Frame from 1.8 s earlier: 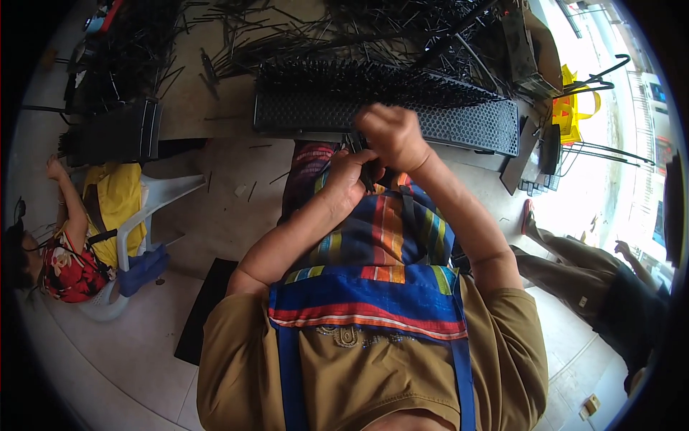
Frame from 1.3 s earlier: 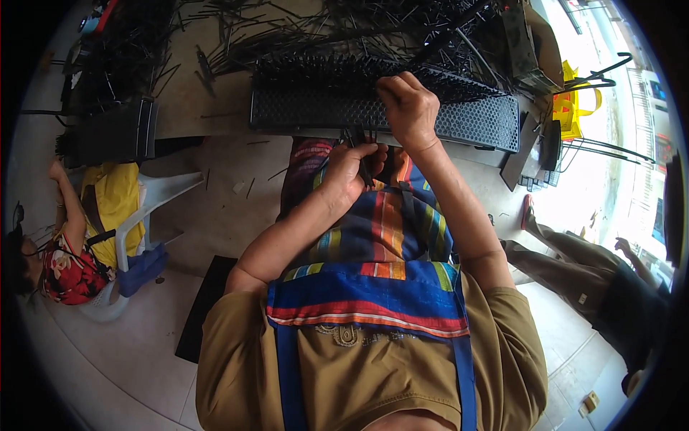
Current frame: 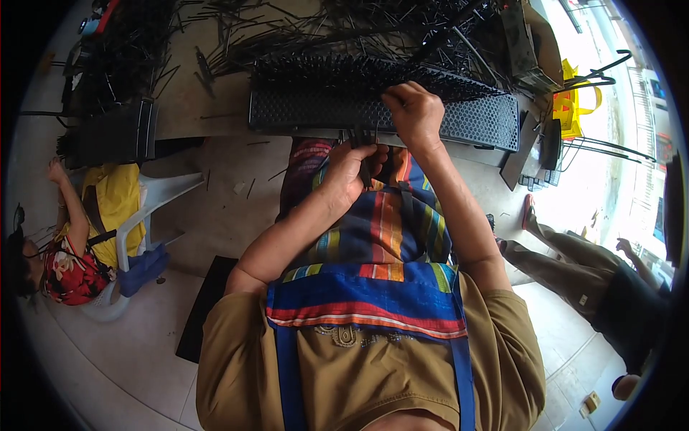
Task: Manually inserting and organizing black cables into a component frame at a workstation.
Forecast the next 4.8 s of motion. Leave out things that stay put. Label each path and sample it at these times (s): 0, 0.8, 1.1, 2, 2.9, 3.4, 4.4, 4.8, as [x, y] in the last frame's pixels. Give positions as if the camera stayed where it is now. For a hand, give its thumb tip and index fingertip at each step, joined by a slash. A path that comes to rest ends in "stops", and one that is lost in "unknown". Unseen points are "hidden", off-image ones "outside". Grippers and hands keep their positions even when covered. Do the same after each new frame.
bundle of thin black plastic sticks: [363, 154] [368, 148] [368, 151] [366, 156] [379, 150] stops
left hand: [373, 146]/[375, 141] [378, 144]/[381, 138] [381, 140]/[383, 141] [378, 160]/[381, 159] [390, 146]/[394, 140] [395, 146]/[398, 143] [393, 143]/[396, 140] [390, 146]/[391, 139]
right hand: [387, 94]/[391, 88] [407, 86]/[413, 81] [411, 90]/[416, 87] [389, 95]/[388, 88] [420, 89]/[424, 89] [415, 99]/[418, 95] [398, 100]/[400, 90] [425, 100]/[428, 99]

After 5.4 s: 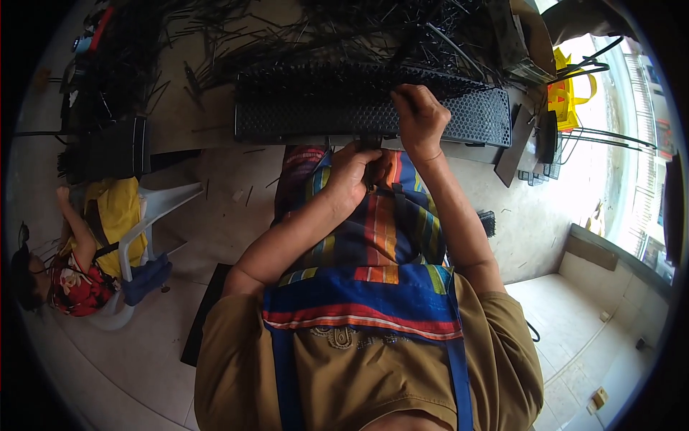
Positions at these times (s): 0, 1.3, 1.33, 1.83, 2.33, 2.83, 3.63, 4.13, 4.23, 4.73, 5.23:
bundle of thin black plastic sticks: [370, 153] [371, 153] [371, 153] [374, 167] [375, 155] stops
right hand: [397, 93]/[400, 88] [404, 96]/[410, 94] [402, 97]/[408, 95] [377, 145]/[374, 133] [393, 118]/[398, 118] [383, 105]/[387, 103] [398, 128]/[401, 120] [407, 100]/[411, 98] [405, 101]/[409, 99] [390, 99]/[392, 95] [410, 122]/[411, 118]

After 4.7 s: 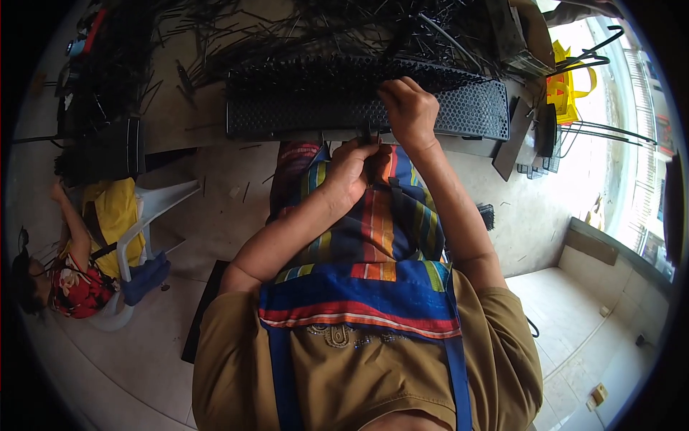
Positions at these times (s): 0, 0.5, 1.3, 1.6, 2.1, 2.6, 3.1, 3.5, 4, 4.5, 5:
bundle of thin black plastic sticks: [370, 148] [372, 148] [379, 148] [381, 146] [379, 147] [381, 148] [387, 144] [385, 144] [385, 146] stops
left hand: [376, 146]/[378, 140] [382, 144]/[384, 135] [384, 146]/[384, 138] [387, 144]/[389, 135] [384, 146]/[387, 139] [387, 147]/[387, 141] [392, 139]/[394, 133] [391, 140]/[391, 134] [389, 144]/[389, 139] [389, 145]/[391, 141] [395, 142]/[398, 137]
right hand: [383, 93]/[386, 88] [404, 115]/[405, 112] [394, 93]/[395, 88] [403, 114]/[403, 109] [416, 83]/[420, 79] [407, 94]/[405, 87] [408, 111]/[411, 99] [410, 94]/[413, 85] [404, 92]/[404, 89] [404, 96]/[406, 98] [417, 114]/[416, 111]

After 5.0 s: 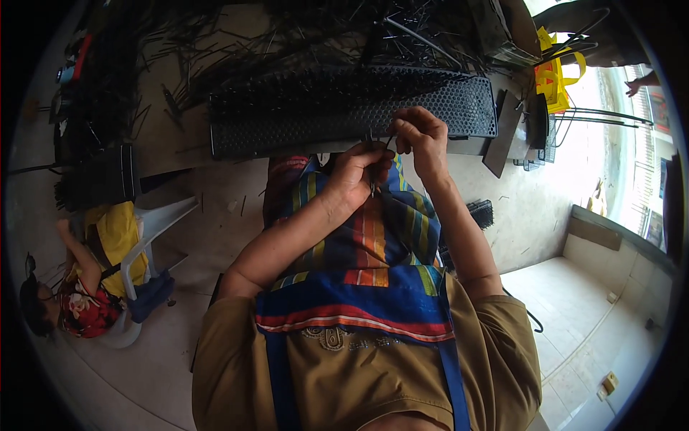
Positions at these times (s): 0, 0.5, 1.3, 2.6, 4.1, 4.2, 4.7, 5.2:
right hand: [396, 120]/[396, 117] [400, 95]/[403, 91] [391, 130]/[390, 122] [399, 115]/[401, 107] [399, 112]/[401, 106] [393, 125]/[395, 119] [386, 94]/[389, 91] [370, 107]/[371, 104]

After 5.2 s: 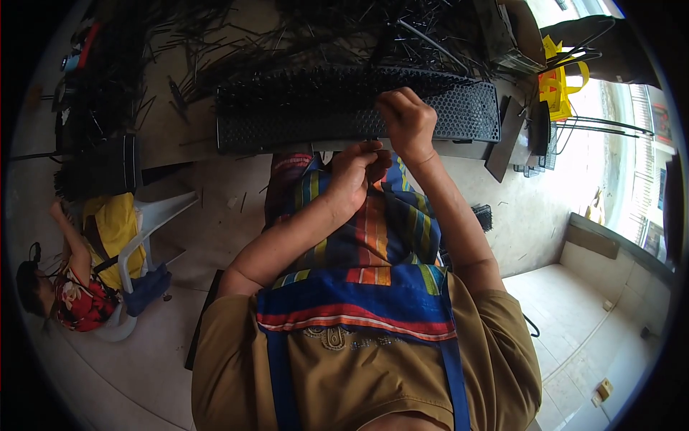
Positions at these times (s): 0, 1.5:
right hand: [378, 107]/[379, 104] [396, 98]/[400, 97]

